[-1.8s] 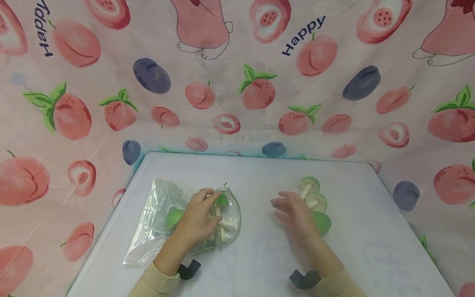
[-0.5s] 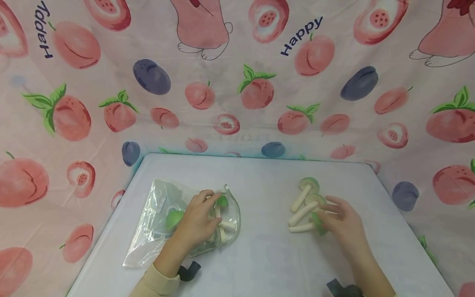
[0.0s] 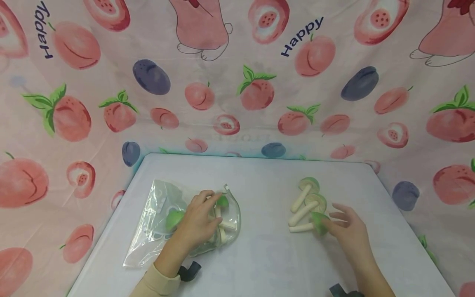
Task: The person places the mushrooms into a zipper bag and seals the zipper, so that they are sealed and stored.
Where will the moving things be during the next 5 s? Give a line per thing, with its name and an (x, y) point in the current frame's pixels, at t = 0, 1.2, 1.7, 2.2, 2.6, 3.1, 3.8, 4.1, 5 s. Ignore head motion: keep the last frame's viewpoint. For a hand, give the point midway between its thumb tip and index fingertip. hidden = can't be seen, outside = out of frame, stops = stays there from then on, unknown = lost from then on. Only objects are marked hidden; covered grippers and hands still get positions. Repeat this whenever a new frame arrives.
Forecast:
green-capped toy mushroom: (312, 224) (313, 222) (309, 222) (292, 221) (276, 218) (260, 215) (247, 212) (241, 214) (234, 215)
right hand: (328, 209) (326, 217) (320, 216) (303, 214) (288, 211) (271, 207) (256, 202) (249, 205) (243, 205)

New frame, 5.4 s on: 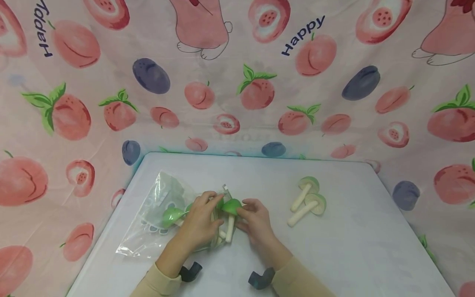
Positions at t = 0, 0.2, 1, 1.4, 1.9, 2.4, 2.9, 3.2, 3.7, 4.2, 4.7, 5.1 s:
clear zipper bag: (177, 219) (177, 219) (177, 219) (178, 221) (177, 222) (176, 222) (175, 222) (175, 223) (173, 225) (174, 225) (174, 227) (173, 229)
green-capped toy mushroom: (232, 216) (229, 218) (226, 219) (222, 217) (218, 217) (219, 213) (216, 213) (215, 213) (214, 212) (214, 213) (212, 213) hidden
right hand: (241, 205) (239, 206) (238, 207) (236, 205) (232, 205) (235, 205) (232, 205) (230, 205) (229, 204) (230, 205) (222, 206) (220, 208)

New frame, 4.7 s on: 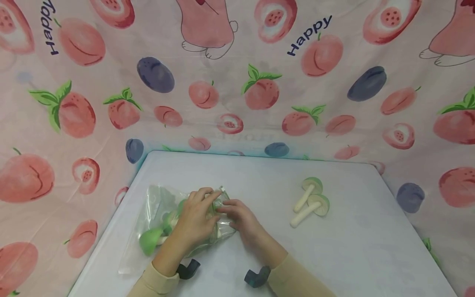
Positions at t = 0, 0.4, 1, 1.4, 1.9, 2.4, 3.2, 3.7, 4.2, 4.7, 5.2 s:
right hand: (225, 206) (223, 207) (236, 204) (246, 204) (267, 201) (289, 198) (314, 196) (327, 196) (334, 197) stops

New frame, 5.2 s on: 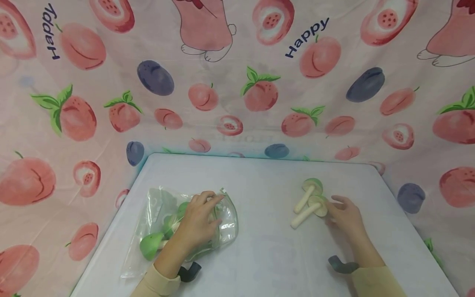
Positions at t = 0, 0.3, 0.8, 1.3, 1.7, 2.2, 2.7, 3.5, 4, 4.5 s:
green-capped toy mushroom: (312, 210) (312, 210) (312, 210) (312, 211) (308, 211) (298, 210) (277, 212) (249, 213) (241, 215) (232, 215)
right hand: (331, 198) (328, 199) (327, 200) (327, 199) (322, 198) (312, 197) (290, 198) (264, 198) (255, 200) (248, 201)

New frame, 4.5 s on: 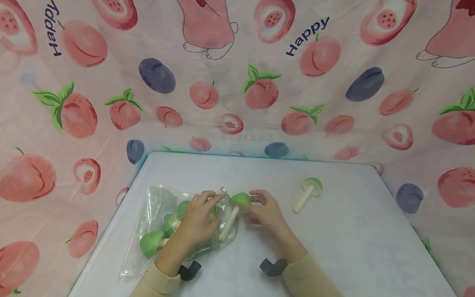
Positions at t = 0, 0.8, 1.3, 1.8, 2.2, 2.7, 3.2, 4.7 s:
green-capped toy mushroom: (235, 210) (230, 211) stops
right hand: (248, 200) (241, 200) (240, 203) (238, 202) stops

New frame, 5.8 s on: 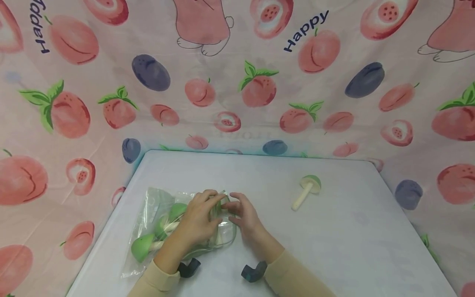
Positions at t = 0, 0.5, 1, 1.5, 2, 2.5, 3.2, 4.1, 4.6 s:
right hand: (234, 195) (233, 194) (233, 194) (232, 198) (230, 201) (229, 201) (239, 201) (264, 192) (282, 183)

